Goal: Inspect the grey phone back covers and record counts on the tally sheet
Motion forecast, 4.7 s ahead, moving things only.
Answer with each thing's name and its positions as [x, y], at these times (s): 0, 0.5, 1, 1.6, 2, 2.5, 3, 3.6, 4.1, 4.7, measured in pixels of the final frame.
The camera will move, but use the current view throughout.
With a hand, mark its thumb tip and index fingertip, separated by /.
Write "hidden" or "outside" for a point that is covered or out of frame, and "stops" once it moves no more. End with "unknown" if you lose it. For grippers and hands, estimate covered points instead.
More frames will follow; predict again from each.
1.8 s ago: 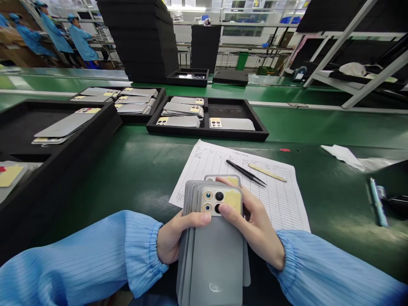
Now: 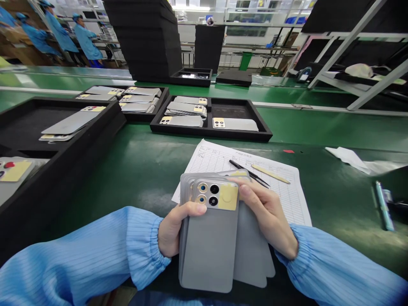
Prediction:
stack of grey phone back covers: [208, 234] [209, 231] [209, 233] [211, 233] [214, 238] [214, 246] [215, 248] [205, 232] [208, 231] [214, 246]
stack of grey phone back covers: [249, 234] [251, 242] [258, 201] [248, 236] [250, 240] [255, 253] [257, 255] [247, 209] [253, 212] [254, 239]
left hand: [206, 207]/[223, 202] [211, 208]/[224, 202] [204, 208]/[229, 205] [211, 209]/[224, 202] [213, 210]/[224, 204] [219, 221]/[230, 204] [220, 222]/[233, 209] [207, 205]/[222, 197] [209, 210]/[229, 202] [226, 223]/[236, 210]
right hand: [240, 187]/[224, 182] [222, 204]/[219, 190] [257, 167]/[265, 139] [226, 206]/[223, 182] [220, 206]/[222, 182] [218, 208]/[227, 200] [232, 194]/[234, 213] [247, 177]/[244, 169] [244, 175]/[233, 173] [221, 198]/[217, 182]

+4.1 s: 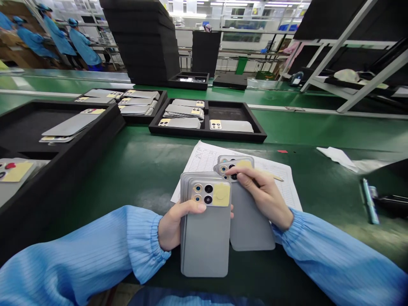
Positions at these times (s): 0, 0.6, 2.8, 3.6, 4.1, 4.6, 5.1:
stack of grey phone back covers: [205, 227] [212, 241] hidden [208, 229] [210, 231] [210, 230] [207, 227]
stack of grey phone back covers: [247, 208] [248, 233] [251, 205] [245, 220] [247, 232] [246, 231] [247, 226]
left hand: [206, 207]/[225, 199] [222, 219]/[233, 207] unknown
right hand: [239, 173]/[229, 172] [218, 196]/[214, 181] [255, 167]/[244, 161] [232, 184]/[221, 172] [225, 193]/[212, 186] [221, 196]/[211, 188] [223, 189]/[219, 185]

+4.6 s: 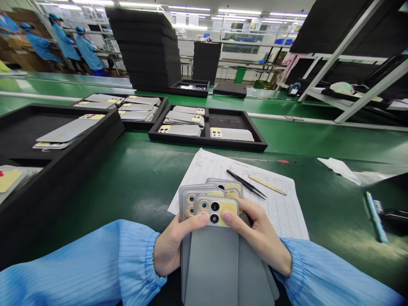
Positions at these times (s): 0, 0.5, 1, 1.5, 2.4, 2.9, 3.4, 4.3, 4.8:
stack of grey phone back covers: [210, 250] [207, 246] [207, 248] [208, 247] [212, 263] [213, 263] [210, 255] [204, 193] [205, 214]
stack of grey phone back covers: [251, 253] [250, 246] [262, 212] [248, 241] [254, 263] [257, 265] [252, 263] hidden hidden
left hand: [210, 214]/[218, 198] [206, 210]/[221, 206] [206, 217]/[230, 216] [211, 220]/[227, 209] [224, 235]/[228, 206] [221, 232]/[228, 215] [214, 216]/[222, 208] [206, 212]/[216, 199] unknown
right hand: [223, 211]/[211, 202] [224, 203]/[220, 198] [265, 173]/[260, 159] [233, 199]/[223, 199] [216, 217]/[218, 210] [227, 205]/[227, 218] [217, 217]/[213, 203] unknown

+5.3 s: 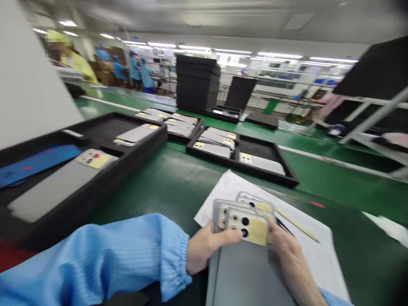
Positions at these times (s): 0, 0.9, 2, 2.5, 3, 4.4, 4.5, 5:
stack of grey phone back covers: [237, 259] [241, 267] [243, 280] [226, 262] [227, 261] [236, 269] stops
stack of grey phone back covers: hidden [283, 286] [290, 302] [278, 273] [286, 249] [280, 282] [280, 281] [276, 280]
left hand: [249, 235]/[256, 223] [237, 240]/[253, 237] [251, 267]/[264, 246] [241, 230]/[252, 232] [235, 227]/[242, 222] [243, 233]/[247, 218] [243, 233]/[248, 217] [245, 238]/[253, 220]

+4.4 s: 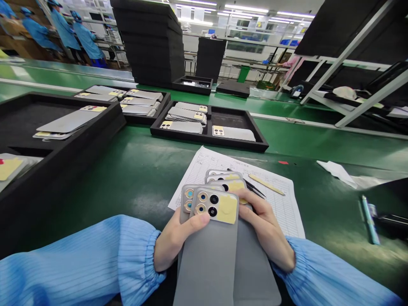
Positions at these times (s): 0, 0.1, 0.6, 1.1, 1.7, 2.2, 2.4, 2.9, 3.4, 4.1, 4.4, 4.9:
stack of grey phone back covers: [207, 251] [207, 250] [205, 250] [205, 252] [207, 251] [221, 265] stops
stack of grey phone back covers: [249, 248] [249, 249] [245, 249] [245, 251] [244, 251] [252, 268] stops
left hand: [212, 212]/[218, 193] [212, 213]/[218, 193] [214, 217]/[222, 195] [213, 218]/[219, 192] [216, 218]/[224, 193] [224, 228]/[235, 206] [226, 231]/[236, 207] [223, 229]/[234, 208] [223, 229]/[232, 208] [226, 230]/[234, 207] [229, 235]/[235, 208] [225, 231]/[235, 210]
right hand: [235, 201]/[226, 199] [239, 200]/[224, 200] [225, 209]/[215, 202] [225, 211]/[215, 204] [223, 211]/[216, 203] [221, 223]/[216, 210] [221, 224]/[216, 210] [220, 223]/[215, 209] [220, 223]/[215, 212] [220, 224]/[214, 210] stops

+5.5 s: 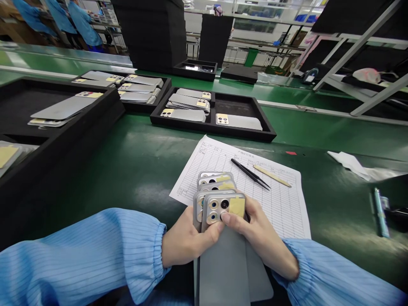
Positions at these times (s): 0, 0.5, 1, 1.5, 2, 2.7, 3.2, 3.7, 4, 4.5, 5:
stack of grey phone back covers: [252, 257] [254, 257] [255, 258] [256, 258] [256, 258] [260, 265] [259, 265] stops
left hand: [226, 220]/[239, 198] [228, 221]/[239, 197] [233, 224]/[241, 198] [229, 224]/[241, 198] [228, 224]/[242, 202] [232, 225]/[243, 203] [229, 223]/[240, 202] [228, 222]/[240, 204] [228, 225]/[242, 203] [230, 225]/[243, 206] [227, 225]/[242, 209]
right hand: [220, 210]/[215, 198] [220, 213]/[216, 198] [220, 213]/[215, 195] [221, 215]/[216, 196] [222, 216]/[215, 195] [226, 223]/[215, 196] stops

